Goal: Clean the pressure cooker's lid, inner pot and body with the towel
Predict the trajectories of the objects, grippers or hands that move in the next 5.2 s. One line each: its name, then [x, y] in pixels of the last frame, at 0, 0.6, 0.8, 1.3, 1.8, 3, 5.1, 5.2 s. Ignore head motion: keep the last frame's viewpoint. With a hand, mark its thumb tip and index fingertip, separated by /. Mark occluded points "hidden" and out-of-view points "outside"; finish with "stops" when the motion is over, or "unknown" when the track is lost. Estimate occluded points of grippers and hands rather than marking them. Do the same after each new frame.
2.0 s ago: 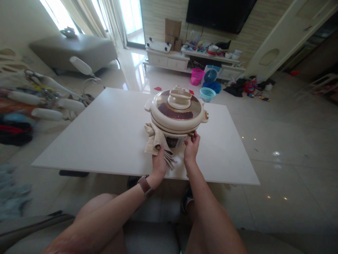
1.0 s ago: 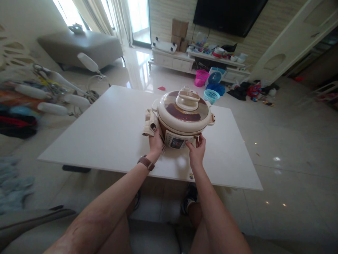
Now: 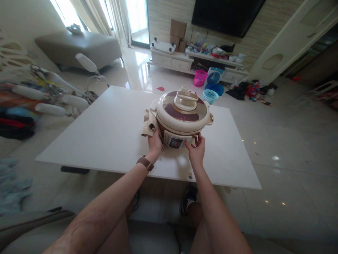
cream and brown pressure cooker: [182, 118] [182, 117] [182, 118] [183, 118] [182, 118] [172, 119] [169, 133] [171, 134]
beige patterned towel: [149, 125] [149, 124] [149, 125] [149, 125] [149, 125] [155, 130] [140, 122] [141, 123]
left hand: [157, 128]/[153, 122] [157, 128]/[153, 122] [157, 128]/[153, 123] [157, 128]/[153, 122] [158, 129]/[153, 123] [164, 134]/[160, 129] [145, 125]/[145, 123] [147, 125]/[147, 124]
right hand: [185, 141]/[197, 133] [185, 142]/[197, 133] [185, 143]/[198, 132] [184, 145]/[199, 132] [185, 145]/[199, 132] [187, 105]/[193, 96] [177, 109]/[185, 104] [175, 109]/[185, 105]

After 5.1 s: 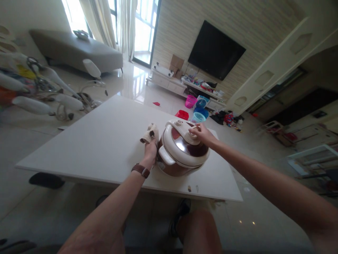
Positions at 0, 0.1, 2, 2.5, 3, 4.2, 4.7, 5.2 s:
cream and brown pressure cooker: [182, 147] [183, 148] [187, 135] [197, 133] stops
beige patterned towel: [151, 135] [152, 135] [156, 137] [184, 131] hidden [174, 151] [162, 140] [172, 153]
left hand: [156, 138]/[155, 136] [158, 138]/[157, 137] [160, 139]/[158, 136] [186, 148]/[186, 135] unknown
right hand: [189, 129]/[193, 125] [186, 129]/[192, 126] [192, 118]/[191, 115] [194, 163]/[197, 161] [196, 151]/[199, 149] stops

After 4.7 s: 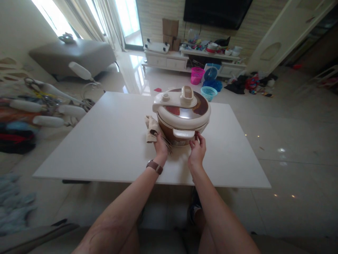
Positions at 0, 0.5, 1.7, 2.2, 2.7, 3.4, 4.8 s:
beige patterned towel: [154, 131] [167, 144] [152, 122] [156, 119] [153, 127] [161, 120] [152, 112]
left hand: [160, 134]/[159, 130] [173, 144]/[172, 142] [159, 128]/[157, 123] [166, 128]/[162, 123] [159, 129]/[157, 124] [171, 132]/[166, 127] [160, 120]/[155, 113]
right hand: [194, 141]/[197, 134] [194, 141]/[197, 133] [190, 140]/[192, 133] [190, 140]/[191, 133] [182, 138]/[182, 136] [180, 140]/[180, 137] [194, 142]/[191, 142]

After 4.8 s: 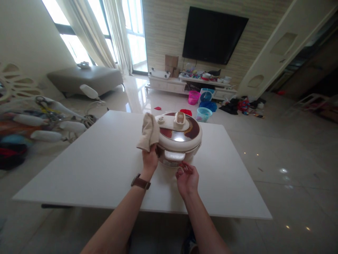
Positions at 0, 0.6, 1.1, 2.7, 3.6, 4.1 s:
beige patterned towel: [149, 133] [154, 155] [148, 147] [200, 131] [189, 130] [194, 160]
left hand: [156, 141]/[151, 134] [161, 158]/[158, 152] [157, 153]/[154, 147] [158, 161]/[159, 161] [153, 157]/[155, 156] [152, 156]/[154, 154]
right hand: [188, 164]/[185, 163] [196, 163]/[195, 163] [198, 163]/[197, 163] [190, 144]/[193, 138] [186, 144]/[189, 133] [188, 158]/[189, 155]

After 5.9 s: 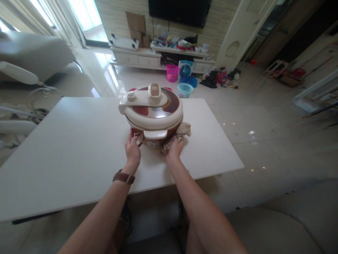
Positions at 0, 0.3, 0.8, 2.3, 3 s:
beige patterned towel: [170, 143] [166, 145] [175, 138] [186, 120] [178, 134]

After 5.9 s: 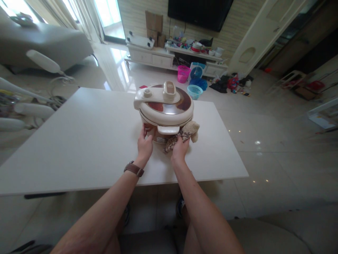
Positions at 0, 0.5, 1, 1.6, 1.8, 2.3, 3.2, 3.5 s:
cream and brown pressure cooker: [166, 112] [169, 115] [173, 118] [171, 115] [171, 116] [172, 121] stops
beige patterned towel: [186, 134] [186, 134] [199, 133] [192, 139] [193, 139] [202, 136] [203, 126] [204, 126]
right hand: [179, 135]/[184, 130] [180, 135]/[184, 130] [194, 134]/[195, 132] [188, 141]/[189, 139] [188, 140]/[188, 138] [200, 135]/[198, 136] [200, 125]/[199, 125] [204, 126]/[200, 126]

